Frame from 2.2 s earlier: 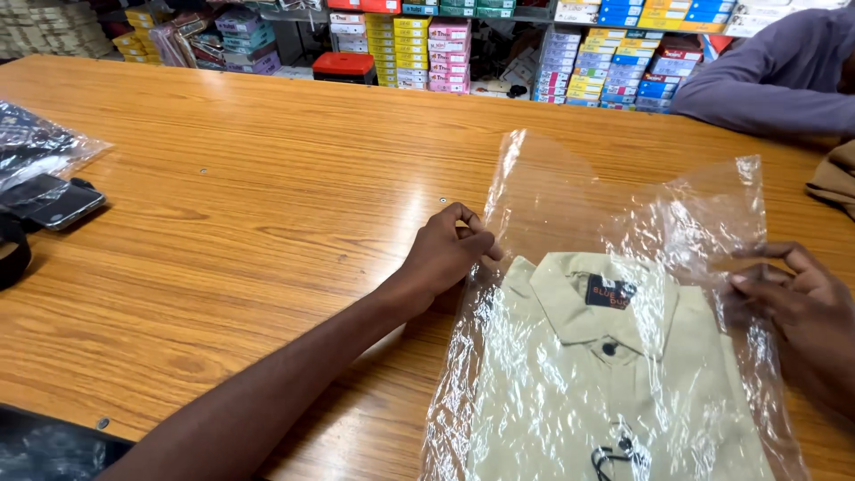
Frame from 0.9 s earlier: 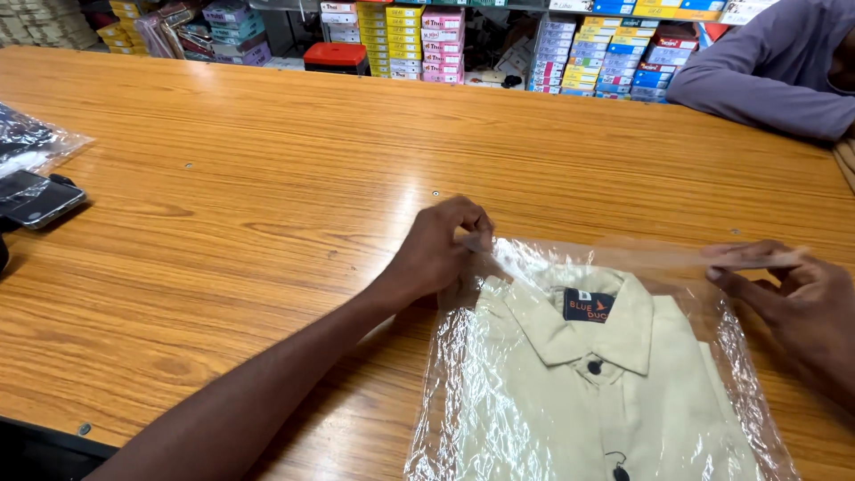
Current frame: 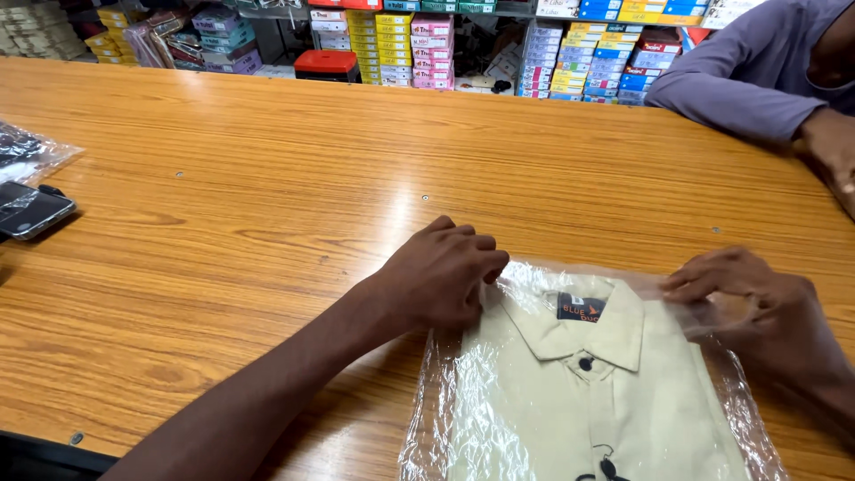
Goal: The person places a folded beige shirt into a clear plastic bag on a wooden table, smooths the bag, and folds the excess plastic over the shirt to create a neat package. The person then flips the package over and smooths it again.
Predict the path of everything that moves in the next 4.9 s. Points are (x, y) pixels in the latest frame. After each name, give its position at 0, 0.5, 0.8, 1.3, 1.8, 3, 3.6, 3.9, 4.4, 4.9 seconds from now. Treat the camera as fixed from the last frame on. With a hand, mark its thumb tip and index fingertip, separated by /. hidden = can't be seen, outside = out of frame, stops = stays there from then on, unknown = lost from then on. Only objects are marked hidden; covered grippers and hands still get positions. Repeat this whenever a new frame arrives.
left hand: (474, 294)/(485, 278) (515, 301)/(504, 279) (510, 311)/(529, 277) (529, 323)/(552, 284) (527, 324)/(546, 279) (542, 348)/(542, 286) (538, 308)/(534, 290) (516, 289)/(504, 262) (507, 287)/(472, 237) (515, 296)/(498, 246)
right hand: (682, 334)/(680, 293) (703, 331)/(659, 323) (641, 341)/(638, 314) (642, 379)/(610, 299) (640, 368)/(612, 287) (628, 356)/(611, 277) (630, 339)/(617, 295) (634, 335)/(614, 285) (652, 315)/(624, 281) (670, 308)/(699, 299)

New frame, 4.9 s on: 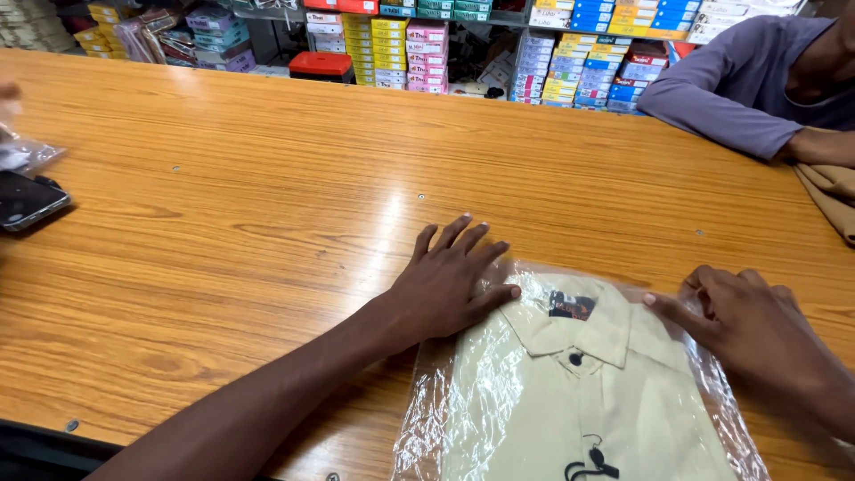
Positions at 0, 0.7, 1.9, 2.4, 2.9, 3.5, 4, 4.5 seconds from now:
folded beige shirt in a clear plastic bag: (581, 390) (584, 389) hidden hidden (849, 196) (666, 357) (557, 369) (554, 388)
left hand: (517, 296)/(500, 247) (507, 299)/(518, 287) (507, 296)/(505, 271) (509, 303)/(506, 274) (510, 300)/(503, 272) (513, 306)/(520, 260) (476, 287)/(490, 261) (526, 304)/(523, 268)
right hand: (664, 311)/(691, 303) (660, 325)/(675, 283) unknown

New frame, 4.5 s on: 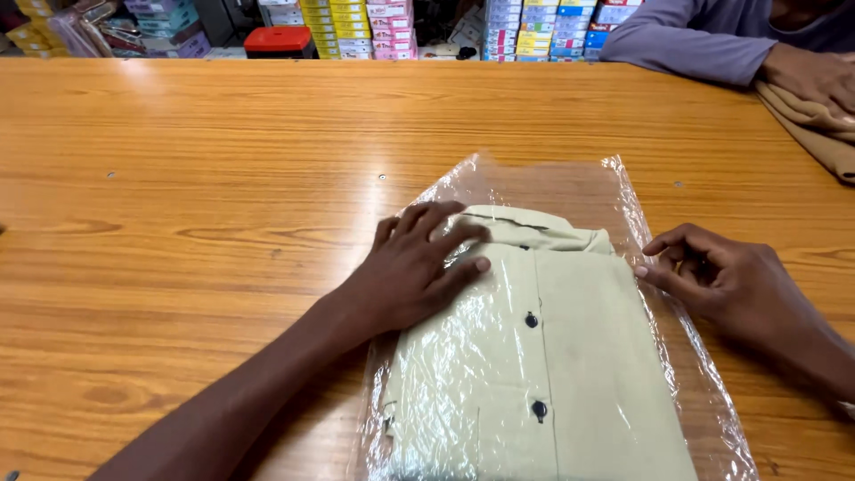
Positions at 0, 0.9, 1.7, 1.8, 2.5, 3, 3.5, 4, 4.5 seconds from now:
folded beige shirt in a clear plastic bag: (532, 347) (517, 322) stops
left hand: (480, 267)/(477, 231) (482, 266)/(480, 227) (483, 280)/(482, 235) (483, 280)/(478, 235) stops
right hand: (639, 267)/(653, 260) (631, 292)/(635, 285) (655, 342)/(641, 329) (649, 334)/(639, 324) (620, 283)/(624, 279) (631, 280)/(631, 268) (638, 274)/(637, 262) (654, 250)/(656, 246) (684, 223)/(687, 223)

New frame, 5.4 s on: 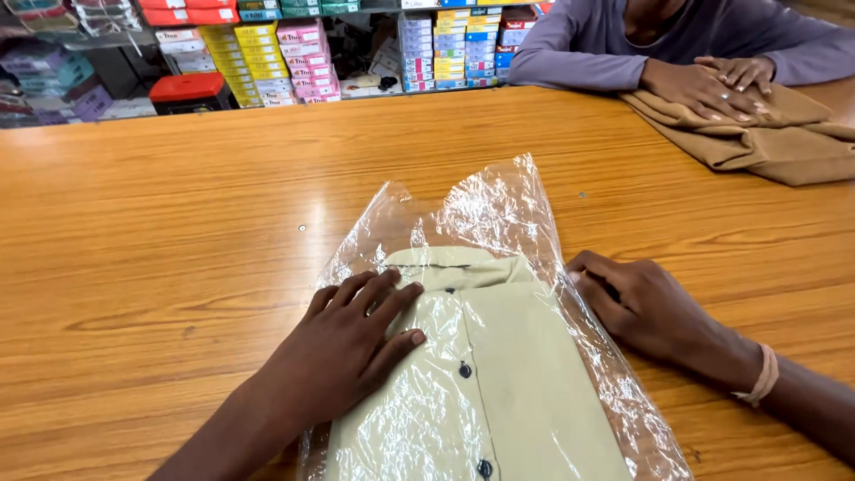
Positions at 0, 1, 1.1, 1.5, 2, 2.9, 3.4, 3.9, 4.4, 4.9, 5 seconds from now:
right hand: (578, 284)/(572, 274) (566, 274)/(583, 283) (567, 274)/(584, 283) (567, 276)/(581, 277) (568, 277)/(581, 278) (568, 278)/(585, 280) (568, 277)/(585, 282) (569, 276)/(584, 281) (568, 276)/(585, 279) (656, 194)/(678, 189) (660, 198)/(688, 190)

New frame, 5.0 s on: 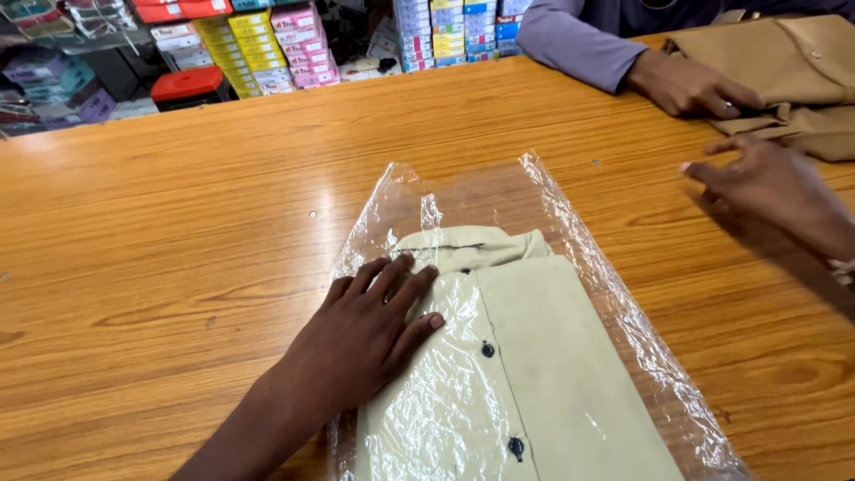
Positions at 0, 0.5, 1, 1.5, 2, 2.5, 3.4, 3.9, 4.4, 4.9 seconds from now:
right hand: (677, 173)/(707, 163) (623, 215)/(636, 219) (614, 209)/(624, 222) (583, 258)/(599, 252) (586, 256)/(592, 246) (583, 257)/(592, 244) (586, 258)/(606, 259) (589, 258)/(608, 261) (588, 256)/(615, 262) (629, 197)/(707, 108)

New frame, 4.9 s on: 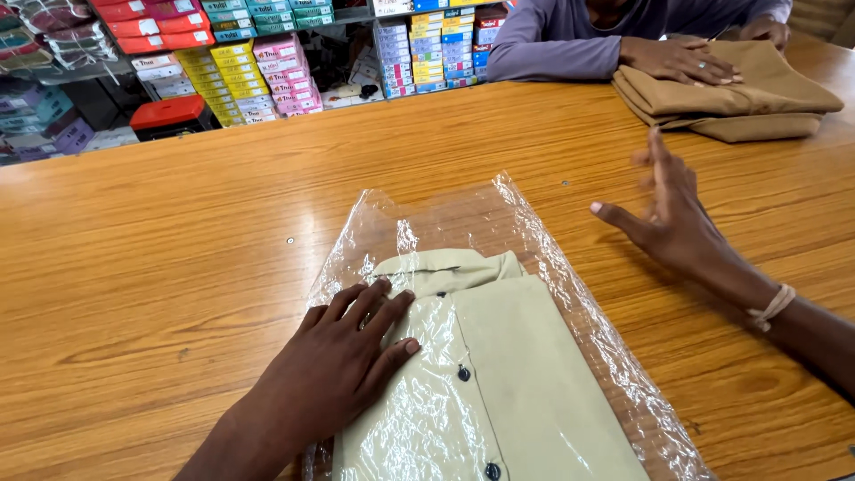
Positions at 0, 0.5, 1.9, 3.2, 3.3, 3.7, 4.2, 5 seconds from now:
right hand: (596, 212)/(662, 128) (561, 283)/(549, 257) (545, 285)/(533, 264) (545, 289)/(533, 266) stops

